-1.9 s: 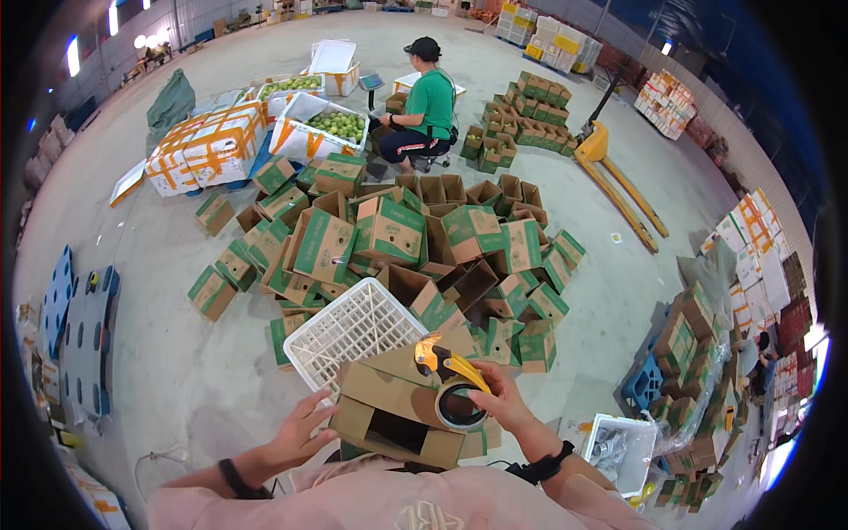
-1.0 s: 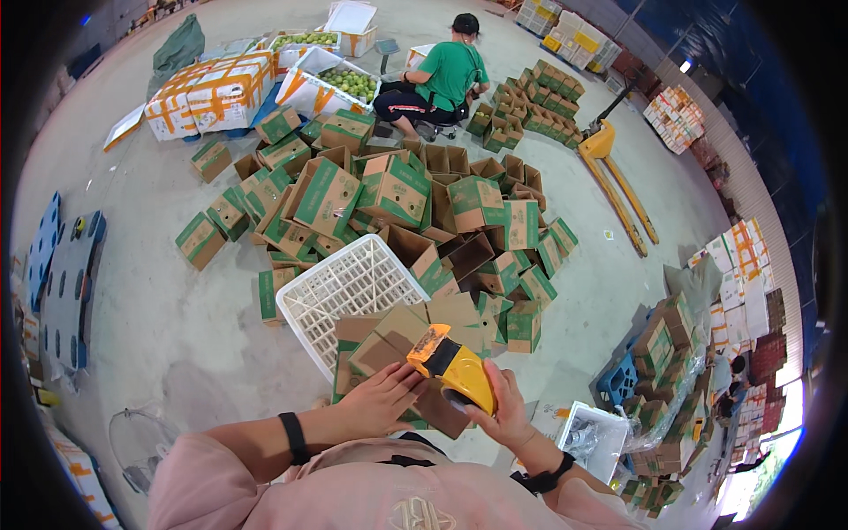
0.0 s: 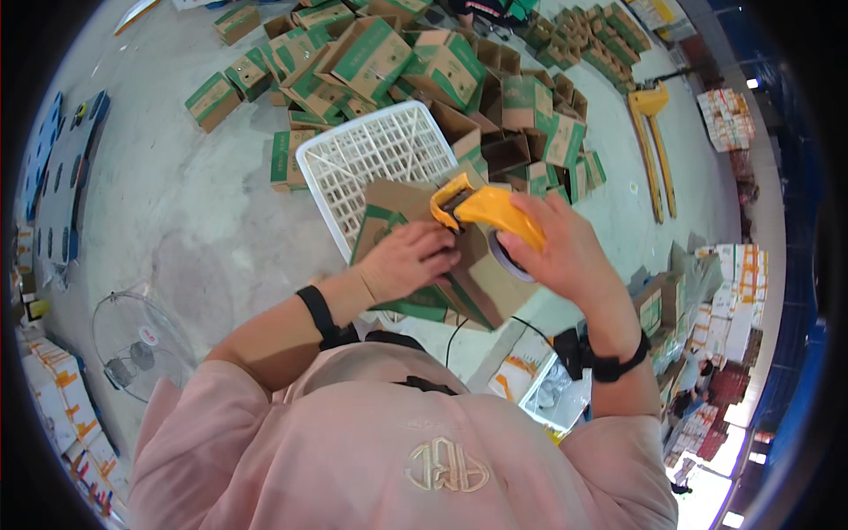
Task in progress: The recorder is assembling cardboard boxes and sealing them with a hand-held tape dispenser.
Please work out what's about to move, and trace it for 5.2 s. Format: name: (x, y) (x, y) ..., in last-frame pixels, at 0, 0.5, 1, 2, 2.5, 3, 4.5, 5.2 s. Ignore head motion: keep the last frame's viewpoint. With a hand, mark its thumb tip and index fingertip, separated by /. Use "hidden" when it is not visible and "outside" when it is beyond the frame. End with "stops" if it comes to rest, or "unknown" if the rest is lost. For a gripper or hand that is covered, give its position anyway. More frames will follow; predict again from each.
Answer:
yellow tape dispenser: (488, 219) (499, 300) (532, 288) (507, 326) (542, 233) (556, 277) (510, 205) (601, 196)
brown and green cardboard box: (457, 262) (436, 222) (455, 251) (487, 265) (458, 69) stops
brown and green cardboard box: (384, 219) (384, 219) (384, 219) (384, 219) (437, 247) (428, 263) (472, 269) (465, 285)
left hand: (438, 284)/(457, 256) (428, 259)/(441, 227) (366, 275)/(391, 221) (444, 335)/(480, 300) (391, 276)/(376, 279) (363, 225)/(376, 208) (458, 307)/(463, 291) (466, 312)/(491, 291)
right hand: (511, 248)/(522, 208) (487, 314)/(496, 295) (520, 275)/(525, 254) (504, 334)/(519, 317) (543, 251)/(540, 246) (552, 291)/(547, 284) (514, 231)/(532, 186) (617, 221)/(624, 196)

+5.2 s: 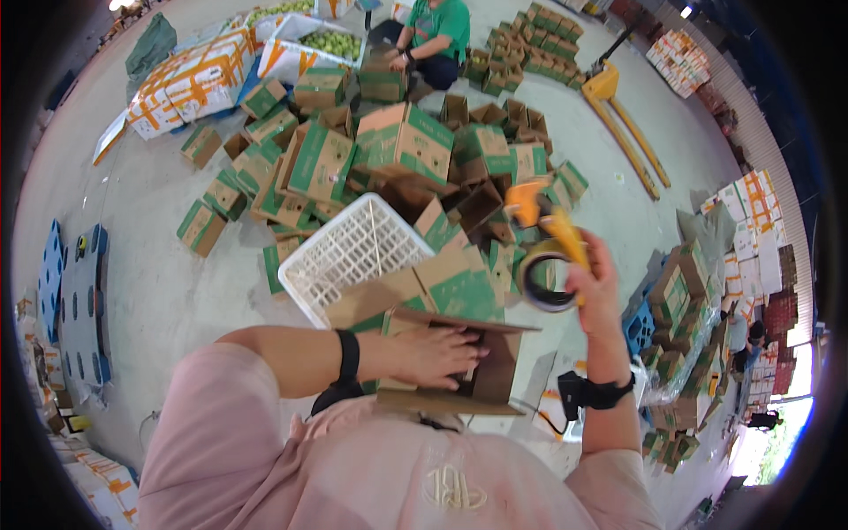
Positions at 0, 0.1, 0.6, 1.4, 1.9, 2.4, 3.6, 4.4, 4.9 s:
yellow tape dispenser: (546, 245) (475, 322) (501, 303) (480, 352) (385, 252) (464, 332) (435, 269) (531, 344) (502, 333)
brown and green cardboard box: (450, 360) (445, 373) (440, 344) (438, 346) (457, 338) (465, 353) (457, 355) (465, 271) (523, 382)
brown and green cardboard box: (417, 289) (417, 289) (417, 289) (417, 289) (417, 289) (417, 289) (417, 289) (417, 289) (415, 321)
left hand: (453, 387)/(474, 361) (450, 401)/(466, 379) (396, 293)/(390, 263) (422, 402)/(442, 368) (445, 390)/(459, 353) (445, 386)/(460, 361) (431, 411)/(446, 373) (391, 271)/(370, 245) (357, 324)/(347, 315)
right hand: (566, 267)/(573, 233) (496, 335)/(493, 297) (517, 319)/(515, 298) (486, 388)/(520, 347) (361, 240)/(384, 227) (476, 341)/(489, 307) (408, 251)/(430, 243) (540, 349)/(540, 345) (507, 350)/(505, 348)

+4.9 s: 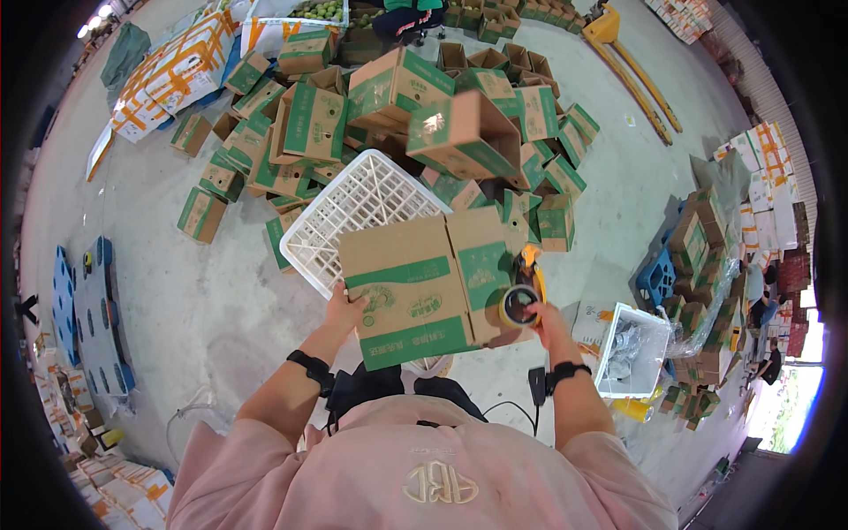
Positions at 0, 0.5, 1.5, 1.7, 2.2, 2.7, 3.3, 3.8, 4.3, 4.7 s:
yellow tape dispenser: (523, 288) (568, 297) (485, 223) (438, 234) (569, 179) (486, 257) (479, 302) (389, 177) (383, 258) (557, 346)
brown and green cardboard box: (424, 285) (439, 314) (471, 288) (458, 308) (426, 313) (414, 305) (438, 301) (453, 289) (467, 293) (449, 294)
left hand: (366, 293)/(355, 284) (346, 288)/(352, 270) (407, 324)/(409, 288) (439, 342)/(444, 327) (466, 356)/(499, 320) (367, 329)/(356, 286) (408, 271)/(392, 232) (453, 342)/(457, 298) (456, 338)/(465, 300) (427, 335)/(433, 316)
right hand: (530, 306)/(528, 304) (573, 307)/(568, 305) (490, 252)/(497, 203) (453, 267)/(450, 214) (591, 199)/(591, 167) (512, 264)/(506, 236) (506, 337)/(518, 290) (382, 161)/(396, 148) (366, 250)/(382, 216) (581, 375)/(583, 335)

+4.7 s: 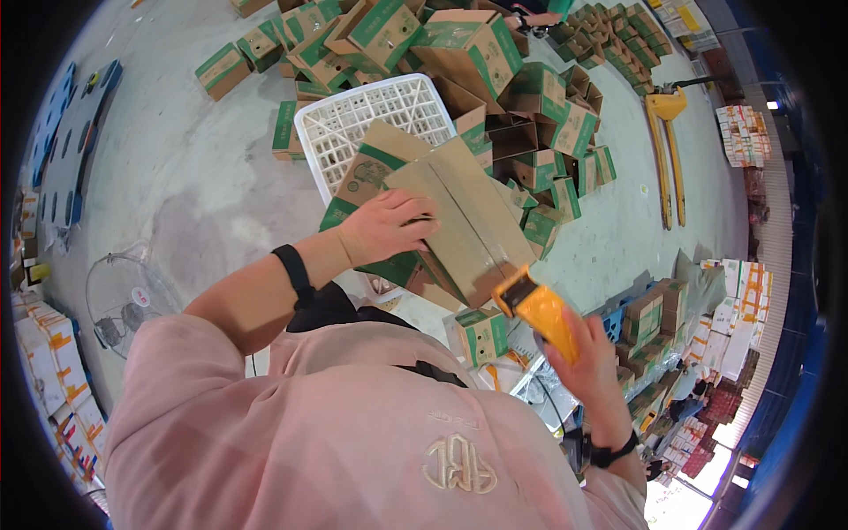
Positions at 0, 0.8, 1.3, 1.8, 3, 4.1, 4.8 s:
yellow tape dispenser: (537, 311) (532, 127) (524, 188) (517, 267) (485, 277) (532, 176) (509, 201)
brown and green cardboard box: (457, 219) (472, 222) (471, 223) (500, 161) (560, 195) hidden hidden
brown and green cardboard box: (371, 179) (371, 179) (371, 179) (371, 179) (427, 236) (437, 212) (433, 224)
left hand: (418, 248)/(436, 229) (414, 286)/(446, 251) (425, 284)/(455, 249) (450, 187)/(459, 145) (380, 172)/(394, 139) (493, 297)/(534, 281) (389, 213)/(398, 168)
right hand: (547, 349)/(566, 310) (524, 103)/(543, 105) (527, 176)/(542, 174) (535, 266)/(538, 264) (485, 321)/(512, 276) (542, 186)/(550, 167) (524, 222)/(526, 200)

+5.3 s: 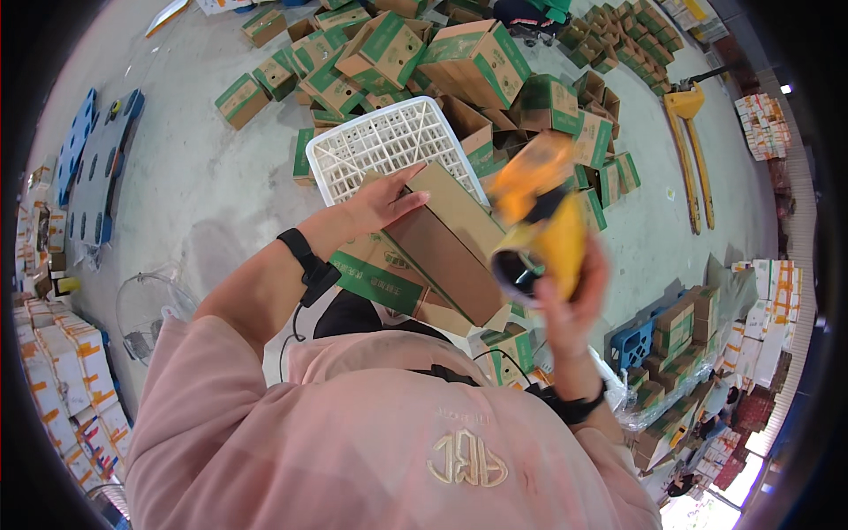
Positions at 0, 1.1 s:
yellow tape dispenser: (541, 219) (421, 180)
left hand: (423, 202)/(422, 166) (441, 292)/(463, 255)
right hand: (534, 278)/(570, 222) (408, 171)/(429, 150)

